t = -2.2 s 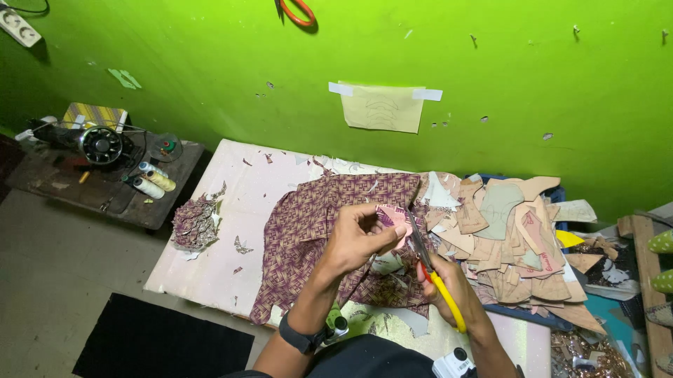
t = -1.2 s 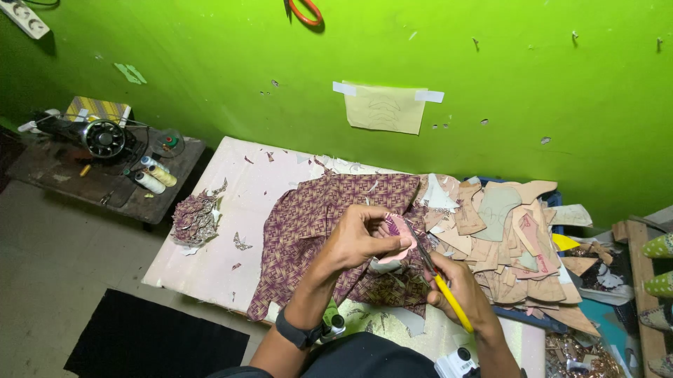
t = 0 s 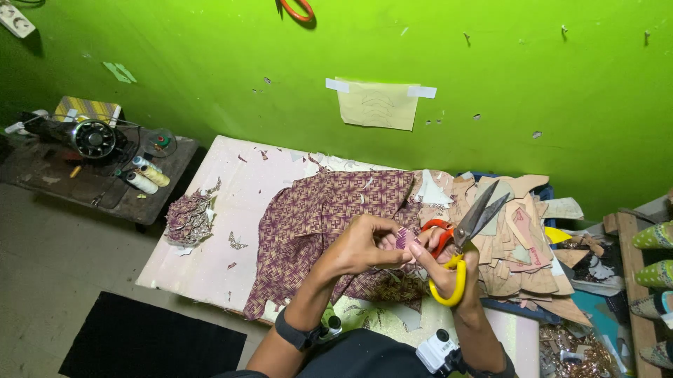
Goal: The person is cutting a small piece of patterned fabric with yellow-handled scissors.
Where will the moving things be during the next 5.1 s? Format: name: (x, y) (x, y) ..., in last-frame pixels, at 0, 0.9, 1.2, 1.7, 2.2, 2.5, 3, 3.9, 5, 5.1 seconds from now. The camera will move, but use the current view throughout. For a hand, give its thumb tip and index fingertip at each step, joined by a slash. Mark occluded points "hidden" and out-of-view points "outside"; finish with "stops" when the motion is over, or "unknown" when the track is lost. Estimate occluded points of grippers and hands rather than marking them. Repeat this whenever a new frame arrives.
yellow and red handled scissors: (456, 240) (425, 267) (424, 266) (423, 265) (424, 266) (421, 272) (424, 263) (389, 262) (377, 236) (379, 232)
pink paper template: (408, 250) (397, 237) (397, 239) (399, 241) (402, 244) (400, 256) (379, 286) (328, 251) (330, 218) (332, 215)
small patterned fabric piece: (404, 239) (391, 217) (391, 219) (394, 221) (395, 223) (394, 231) (375, 275) (332, 243) (338, 220) (340, 218)
left hand: (406, 258)/(404, 250) (395, 226)/(393, 221) (394, 228)/(392, 224) (398, 232)/(395, 229) (399, 235)/(400, 228) (399, 242)/(397, 239) (376, 281)/(372, 273) (319, 238)/(324, 223) (322, 226)/(326, 209) (324, 224)/(327, 206)
right hand: (416, 249)/(429, 246) (421, 286)/(419, 279) (420, 288)/(421, 281) (419, 285)/(418, 279) (424, 296)/(413, 273) (407, 286)/(416, 288) (387, 276)/(404, 272) (352, 265)/(364, 260) (345, 239)/(357, 238) (348, 236)/(360, 236)

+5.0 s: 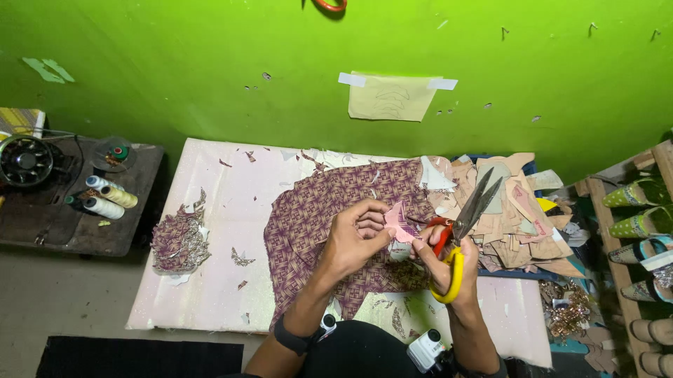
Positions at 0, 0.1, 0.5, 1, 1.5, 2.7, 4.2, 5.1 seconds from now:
yellow and red handled scissors: (455, 235) (455, 231) (445, 253) (419, 283) (418, 281) (422, 283) (421, 277) (436, 284)
pink paper template: (396, 223) (399, 219) (384, 216) (385, 224) (386, 226) (391, 233) (401, 239) (367, 249)
small patterned fabric piece: (406, 224) (409, 221) (395, 217) (395, 224) (395, 225) (401, 229) (411, 233) (376, 249)
left hand: (393, 234)/(389, 213) (396, 231)/(392, 211) (387, 229)/(379, 201) (383, 236)/(385, 208) (380, 237)/(386, 211) (388, 246)/(390, 217) (400, 252)/(393, 235) (361, 262)/(381, 230)
right hand: (417, 243)/(432, 240) (418, 239)/(433, 237) (419, 262)/(429, 260) (413, 301)/(413, 293) (413, 301)/(416, 293) (416, 313)/(422, 294) (416, 307)/(419, 288) (450, 309)/(432, 300)

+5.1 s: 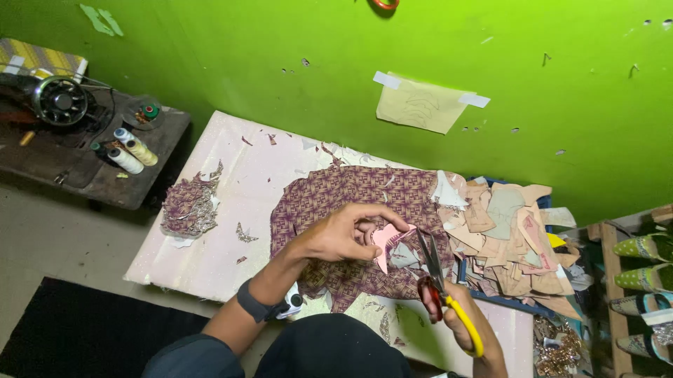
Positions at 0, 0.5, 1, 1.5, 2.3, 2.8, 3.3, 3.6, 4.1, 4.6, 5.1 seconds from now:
yellow and red handled scissors: (442, 291) (457, 315) (454, 315) (453, 314) (452, 320) (451, 320) (447, 307) (442, 314) (441, 311) (438, 308) (445, 309)
pink paper template: (385, 240) (377, 262) (382, 273) (382, 275) (386, 281) (388, 283) (387, 276) (388, 284) (392, 284) (395, 282) (377, 225)
small patterned fabric piece: (394, 243) (382, 270) (386, 282) (387, 285) (390, 291) (390, 292) (391, 284) (390, 292) (392, 294) (394, 293) (386, 226)
left hand: (377, 251)/(402, 225) (356, 263)/(404, 262) (363, 277)/(410, 282) (362, 279)/(409, 287) (366, 287)/(416, 290) (370, 288)/(419, 294) (370, 286)/(418, 282) (365, 292)/(419, 292) (367, 291)/(424, 296) (370, 293)/(425, 293) (375, 245)/(401, 207)
right hand: (455, 315)/(432, 308) (473, 349)/(455, 320) (476, 350)/(458, 317) (447, 343)/(456, 315) (490, 356)/(452, 328) (479, 363)/(444, 325) (475, 345)/(462, 315) (475, 358)/(452, 319) (476, 352)/(446, 319) (475, 348)/(446, 318) (438, 336)/(438, 318)

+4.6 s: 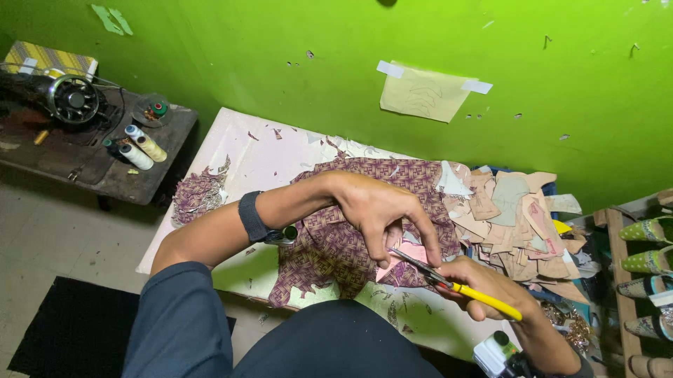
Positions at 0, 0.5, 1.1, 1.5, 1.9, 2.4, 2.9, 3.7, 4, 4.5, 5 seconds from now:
yellow and red handled scissors: (446, 282) (452, 286) (430, 275) (435, 271) (430, 272) (433, 269) (431, 266) (427, 264) (426, 264) (424, 262) (431, 252)
pink paper template: (404, 254) (385, 202) (385, 193) (390, 211) (394, 215) (397, 228) (398, 227) (404, 226) (408, 229) (417, 233) (423, 222)
small patterned fabric piece: (403, 265) (393, 203) (391, 194) (395, 212) (398, 215) (402, 226) (403, 225) (408, 225) (411, 227) (419, 231) (427, 221)
left hand: (379, 265)/(433, 264) (383, 222)/(408, 183) (387, 202)/(388, 169) (383, 207)/(382, 186) (390, 215)/(384, 185) (389, 226)/(386, 197) (389, 226)/(384, 198) (393, 222)/(378, 203) (397, 225)/(382, 204) (408, 220)/(387, 202) (415, 214)/(394, 197)
right hand: (483, 314)/(454, 294) (447, 309)/(446, 296) (413, 292)/(434, 272) (417, 295)/(444, 282) (413, 295)/(439, 282) (417, 298)/(443, 270) (411, 299)/(437, 258) (408, 294)/(437, 267) (409, 288)/(434, 268) (415, 286)/(429, 268) (424, 274)/(429, 263)

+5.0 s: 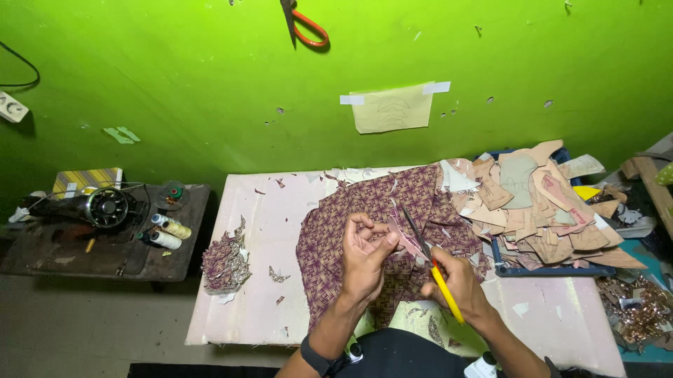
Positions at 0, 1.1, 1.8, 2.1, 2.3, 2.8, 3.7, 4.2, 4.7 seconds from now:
yellow and red handled scissors: (431, 262) (442, 302) (436, 292) stops
pink paper template: (403, 240) (377, 310) (363, 344) (314, 362) (293, 358) (213, 363) (233, 315) (241, 298) (212, 291)
small patterned fabric piece: (407, 238) (379, 307) (360, 346) outside outside (184, 370) (220, 284) hidden hidden
left hand: (392, 235)/(370, 224) (372, 311)/(368, 303) (362, 354)/(351, 342) outside/(301, 368) outside outside/(180, 363) (217, 294)/(216, 295) (203, 283)/(203, 286) (206, 289)/(208, 292)
right hand: (421, 291)/(434, 274) (457, 316)/(457, 303) (373, 339)/(369, 335) (328, 358)/(322, 353) (300, 354)/(295, 349) (206, 358)/(205, 366) (216, 279)/(225, 281) (244, 284)/(244, 282) (223, 287)/(225, 287)

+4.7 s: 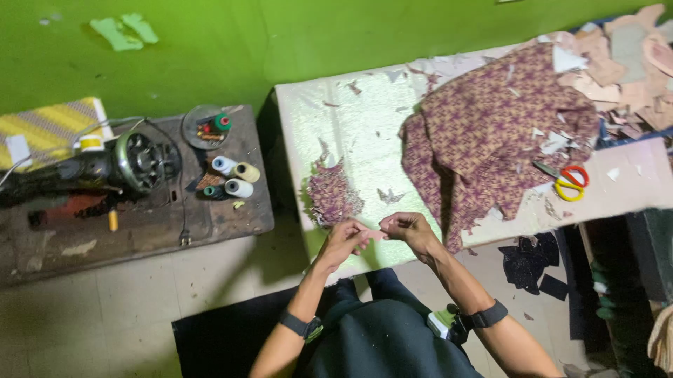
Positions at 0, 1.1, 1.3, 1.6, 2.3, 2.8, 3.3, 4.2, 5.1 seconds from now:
yellow and red handled scissors: (563, 178) (563, 178) (563, 178) (563, 178) (566, 178) (613, 173) (600, 147) (596, 151) (578, 140)
pink paper template: (371, 233) (562, 252) (580, 242) (576, 216) (556, 194) (567, 174) (592, 171) hidden hidden
large purple patterned cloth: (492, 134) (492, 134) (492, 134) (492, 134) (492, 134) (492, 134) (492, 134) (468, 143) (533, 124)
left hand: (365, 233)/(368, 235) (553, 247)/(550, 248) (573, 239)/(567, 239) (571, 213)/(566, 215) (550, 195)/(549, 199) (559, 176)/(558, 179) (587, 172)/(584, 175) (508, 221)/(484, 216) (630, 145)/(637, 145)
right hand: (386, 226)/(383, 225) (627, 264)/(621, 258) (629, 247)/(624, 241) (616, 217)/(609, 213) (582, 186)/(582, 174) (617, 182)/(619, 178) (602, 173)/(596, 159) (602, 170)/(603, 160) (588, 164)/(591, 144)

